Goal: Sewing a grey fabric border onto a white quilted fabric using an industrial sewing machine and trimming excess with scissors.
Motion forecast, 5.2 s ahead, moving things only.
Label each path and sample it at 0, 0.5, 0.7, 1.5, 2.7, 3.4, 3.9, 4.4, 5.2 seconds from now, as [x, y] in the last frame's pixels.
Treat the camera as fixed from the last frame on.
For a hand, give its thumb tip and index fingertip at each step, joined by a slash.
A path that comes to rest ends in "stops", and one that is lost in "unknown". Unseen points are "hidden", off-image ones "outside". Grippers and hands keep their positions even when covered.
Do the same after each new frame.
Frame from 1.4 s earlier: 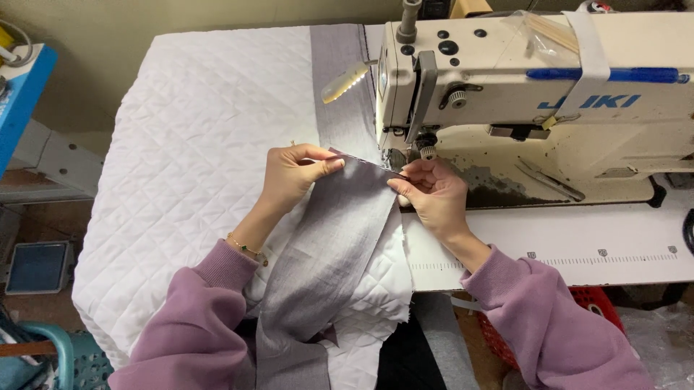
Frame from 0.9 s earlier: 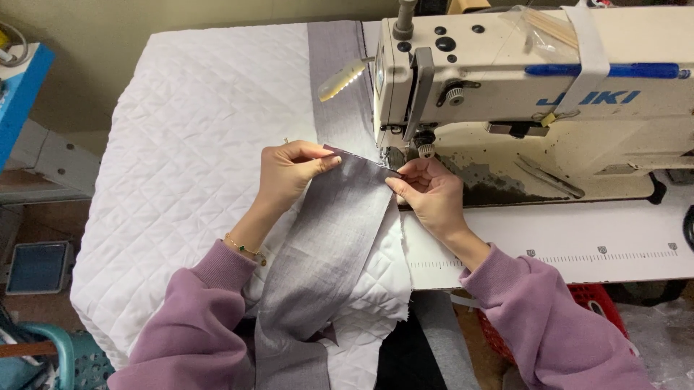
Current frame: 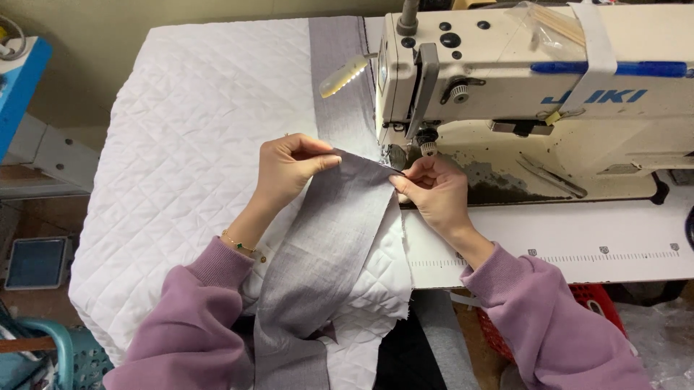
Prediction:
grey fabric border strip: [336, 214] [340, 212] [351, 198] [330, 192] [347, 159] [348, 147] [349, 143] [349, 132] [350, 124]
white quilted fabric: [206, 173] [206, 173] [206, 173] [208, 140] [212, 119] [214, 108] [218, 105] [223, 99] [227, 89]
left hand: [343, 159]/[332, 144] [337, 150]/[338, 151] [342, 139]/[346, 141] [364, 170]/[366, 158] [368, 198]/[378, 179] [370, 196]/[381, 176] [371, 196]/[382, 177] [371, 184]/[382, 165] [373, 173]/[373, 171]
right hand: [392, 179]/[406, 174] [396, 185]/[402, 183] [397, 187]/[397, 184] [370, 214]/[373, 203] [380, 211]/[379, 199] [422, 147]/[415, 170] [412, 149]/[402, 155] [405, 172]/[388, 182] [403, 172]/[386, 176]

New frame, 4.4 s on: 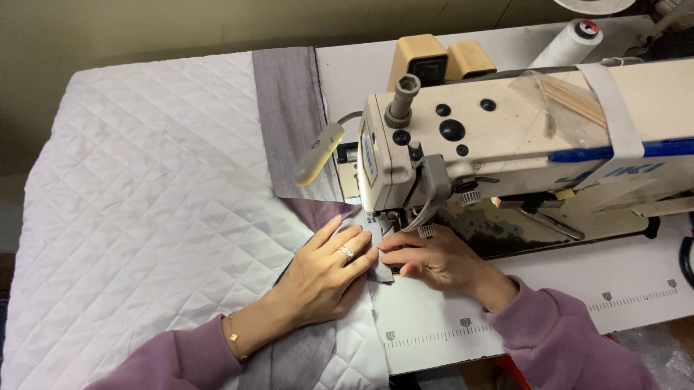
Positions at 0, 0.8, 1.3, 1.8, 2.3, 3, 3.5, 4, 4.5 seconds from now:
grey fabric border strip: [334, 214] [333, 201] [327, 193] [322, 191] [313, 190] [302, 274] [308, 248] [332, 245] [341, 242]
white quilted fabric: [173, 225] [175, 208] [175, 202] [173, 204] [163, 220] [142, 294] [146, 266] [165, 242] [175, 230]
left hand: [366, 274]/[377, 252] [367, 262]/[366, 254] [365, 243]/[362, 239] [360, 229]/[364, 221] [339, 210]/[338, 197] outside/[316, 346] [324, 179]/[325, 138] [364, 198]/[361, 166] [367, 189]/[367, 174]
right hand: [408, 273]/[384, 264] [402, 259]/[380, 256] [401, 251]/[383, 244] [395, 243]/[394, 235] [408, 220]/[424, 229] [370, 320]/[357, 298] [355, 308]/[335, 294] [408, 336]/[364, 323] [413, 372]/[375, 326]

